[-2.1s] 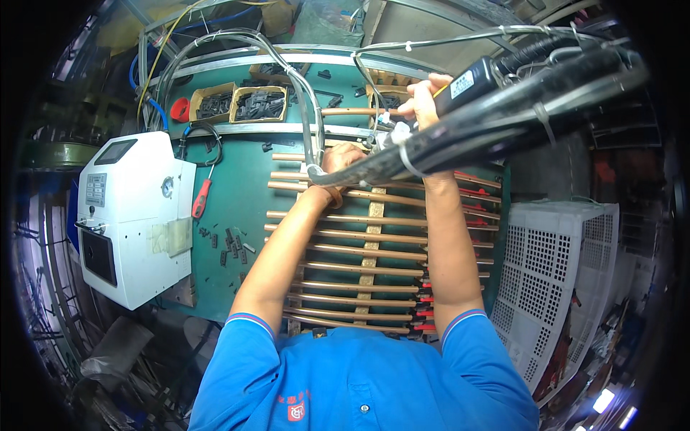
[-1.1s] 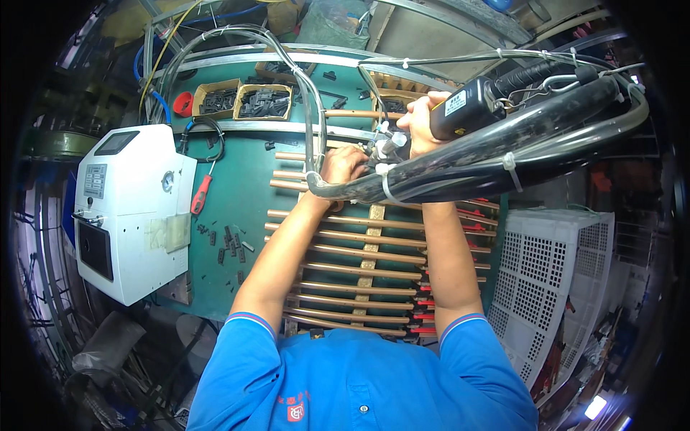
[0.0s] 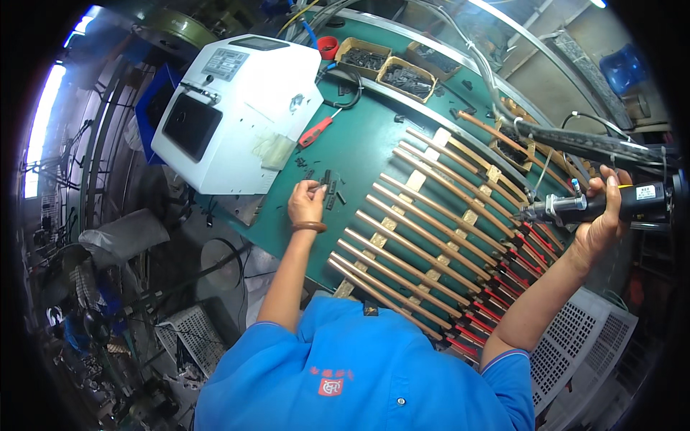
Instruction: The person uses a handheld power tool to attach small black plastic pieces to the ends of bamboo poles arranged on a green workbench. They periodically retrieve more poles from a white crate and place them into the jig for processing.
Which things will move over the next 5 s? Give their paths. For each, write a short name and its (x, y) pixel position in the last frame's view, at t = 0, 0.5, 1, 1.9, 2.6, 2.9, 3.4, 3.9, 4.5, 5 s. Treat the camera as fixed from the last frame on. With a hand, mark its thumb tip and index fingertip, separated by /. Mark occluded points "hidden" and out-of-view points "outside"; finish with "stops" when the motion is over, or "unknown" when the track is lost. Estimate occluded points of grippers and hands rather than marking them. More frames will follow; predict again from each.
black electric screwdriver: (610, 205) (595, 215) (589, 209) (577, 196) (573, 191) (566, 203) (565, 212) (561, 210) (559, 222) (555, 224)
small black plastic piece: (321, 186) (324, 167) (470, 195) (460, 189) (419, 193) (317, 189) (375, 201) (440, 216) (451, 215) (448, 212)
left hand: (323, 189)/(317, 186) (326, 169)/(322, 165) (468, 198)/(470, 189) (457, 183)/(458, 176) (413, 191)/(410, 184) (309, 194)/(310, 186) (340, 176)/(338, 175) (436, 218)/(437, 215) (450, 219)/(451, 214) (446, 217)/(448, 212)
right hand: (611, 178)/(615, 168) (592, 189)/(602, 181) (580, 184)/(592, 175) (572, 167)/(588, 162) (571, 174)/(584, 168) (569, 182)/(582, 168) (565, 187)/(571, 184) (550, 187)/(565, 178) (549, 195)/(567, 188) (546, 197)/(564, 190)

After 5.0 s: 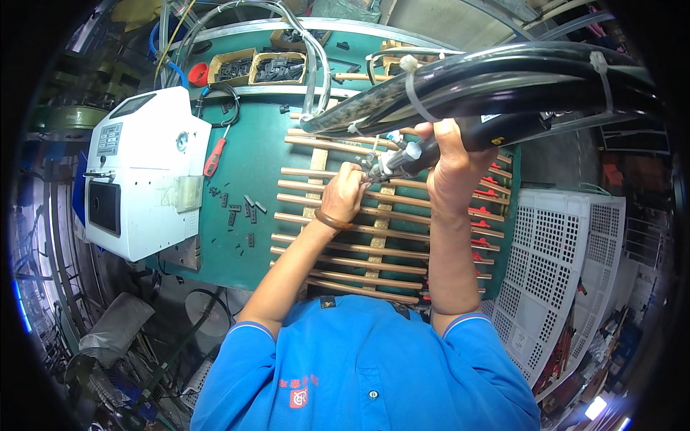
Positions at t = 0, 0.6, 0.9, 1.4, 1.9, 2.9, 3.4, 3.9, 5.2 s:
black electric screwdriver: (461, 140) (466, 142) (476, 130) (469, 108) (483, 90) (462, 99) (443, 103) (441, 81) (525, 151)
small black plastic piece: (364, 177) (363, 171) (365, 159) (379, 151) hidden hidden hidden hidden hidden
left hand: (364, 183)/(363, 177) (356, 179)/(359, 171) (361, 166)/(360, 152) (373, 155)/(371, 147) (372, 146)/(379, 141) (379, 147)/(379, 140) (375, 145)/(376, 142) (380, 142)/(377, 134) (226, 244)/(220, 244)
right hand: (436, 115)/(455, 97) (445, 111)/(466, 94) (465, 98)/(484, 85) (450, 90)/(472, 76) (454, 80)/(465, 68) (432, 86)/(445, 76) (414, 102)/(428, 91) (407, 94)/(421, 76) (508, 124)/(516, 102)

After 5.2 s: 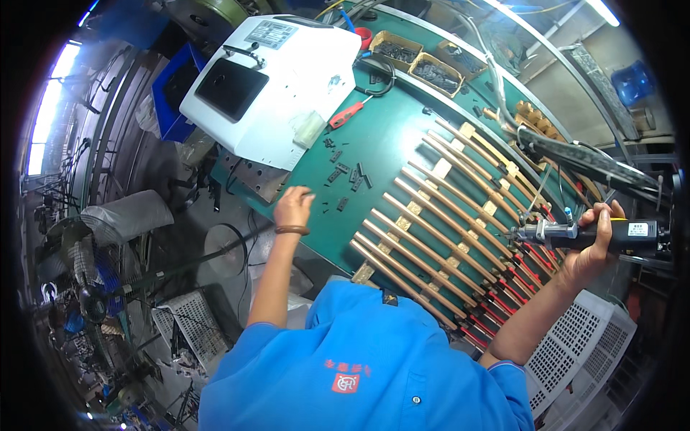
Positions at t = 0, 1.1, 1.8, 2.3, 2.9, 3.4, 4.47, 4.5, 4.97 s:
black electric screwdriver: (606, 234) (600, 241) (599, 233) (588, 232) (596, 234) (597, 220) (584, 189) (583, 189) (569, 184)
small black plastic piece: hidden hidden hidden (331, 186) (474, 211) (495, 202) hidden hidden hidden
left hand: (313, 195)/(307, 192) (467, 237)/(470, 237) (483, 251)/(479, 256) (332, 189)/(323, 183) (463, 215)/(467, 204) (483, 202)/(485, 195) (481, 192)/(482, 181) (480, 193)/(482, 181) (483, 185)/(483, 180)
right hand: (604, 211)/(612, 200) (595, 218)/(607, 208) (593, 210)/(605, 198) (584, 207)/(594, 196) (589, 211)/(600, 203) (589, 196)/(602, 191) (564, 178)/(577, 173) (563, 178)/(576, 173) (549, 174)/(559, 168)

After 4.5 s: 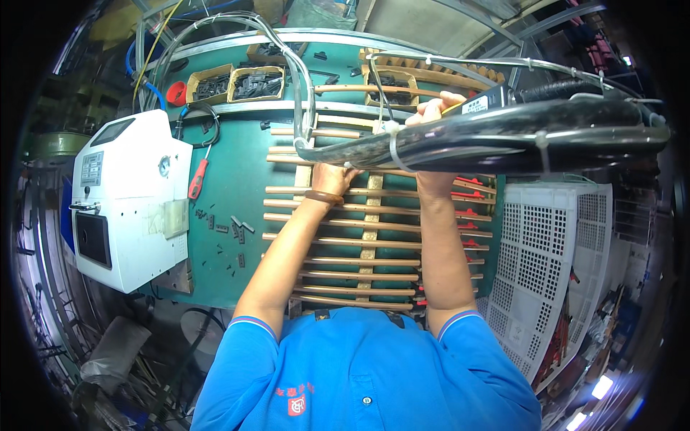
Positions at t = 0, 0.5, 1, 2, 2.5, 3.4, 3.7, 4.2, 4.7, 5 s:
black electric screwdriver: (458, 113) (434, 120) (428, 127) (420, 111) (472, 110) (499, 169) (504, 169) (480, 171) (465, 160) (455, 165)
small black plastic piece: hidden hidden hidden hidden hidden hidden (279, 217) (359, 190) (364, 191) (365, 189)
left hand: (360, 170)/(356, 157) (357, 162)/(355, 157) (358, 164)/(358, 163) (363, 164)/(359, 152) (360, 170)/(360, 156) (245, 210)/(236, 212) (278, 216)/(277, 203) (359, 193)/(355, 184) stops
right hand: (423, 118)/(441, 100) (399, 127)/(413, 109) (402, 120)/(410, 110) (382, 124)/(400, 109) (446, 85)/(461, 71) (475, 141)/(487, 120) (479, 145)/(493, 122) (452, 156)/(473, 136) (433, 136)/(458, 121) (426, 136)/(449, 123)

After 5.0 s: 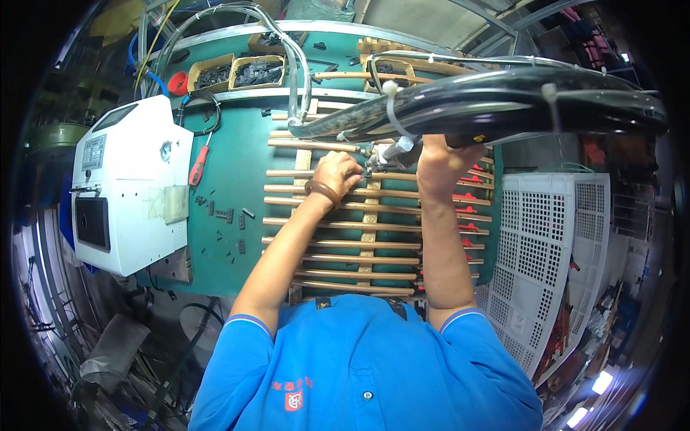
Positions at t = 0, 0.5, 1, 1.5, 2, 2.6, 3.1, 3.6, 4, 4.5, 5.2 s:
black electric screwdriver: (453, 138) (434, 148) (427, 142) (497, 131) (511, 161) (502, 169) (494, 170) (479, 163) (449, 172) (433, 180) (427, 173)
small black plastic piece: hidden hidden hidden hidden hidden (341, 203) (358, 197) (356, 189) stops
left hand: (359, 179)/(357, 170) (361, 178)/(357, 170) (354, 170)/(352, 159) (320, 177)/(318, 163) (250, 211)/(252, 206) (334, 203)/(337, 192) (352, 200)/(351, 193) (352, 193)/(353, 184) (358, 195)/(356, 190) (356, 190)/(357, 186) (350, 189)/(355, 171)
right hand: (424, 110)/(446, 98) (416, 124)/(431, 126) (385, 147)/(394, 137) (469, 100)/(486, 88) (489, 132)/(501, 117) (479, 143)/(494, 126) (471, 148)/(484, 128) (454, 141)/(472, 124) (427, 155)/(444, 140) (417, 155)/(420, 149) (405, 173)/(408, 152)

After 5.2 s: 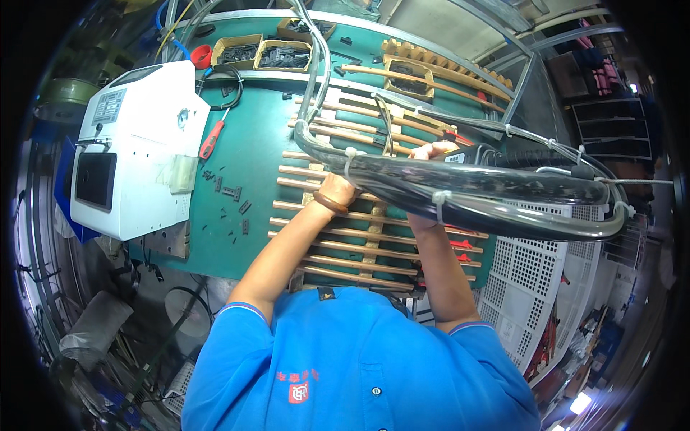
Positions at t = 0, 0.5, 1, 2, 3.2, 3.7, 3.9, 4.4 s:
black electric screwdriver: (447, 166) (525, 152) (523, 171) (505, 184) (471, 187) (458, 191) (446, 194) (446, 182)
small black plastic piece: hidden hidden (246, 199) (366, 246) (373, 197) (373, 195) hidden hidden
left hand: (361, 180)/(368, 163) (339, 176)/(340, 163) (247, 204)/(245, 196) (359, 248)/(369, 244) (367, 201)/(369, 195) (367, 200)/(368, 195) (367, 202)/(368, 196) (367, 198)/(373, 185)
right hand: (427, 163)/(432, 144) (507, 121)/(523, 111) (503, 142)/(518, 130) (484, 162)/(501, 151) (454, 165)/(466, 157) (437, 172)/(447, 169) (426, 183)/(432, 174) (419, 182)/(426, 170)

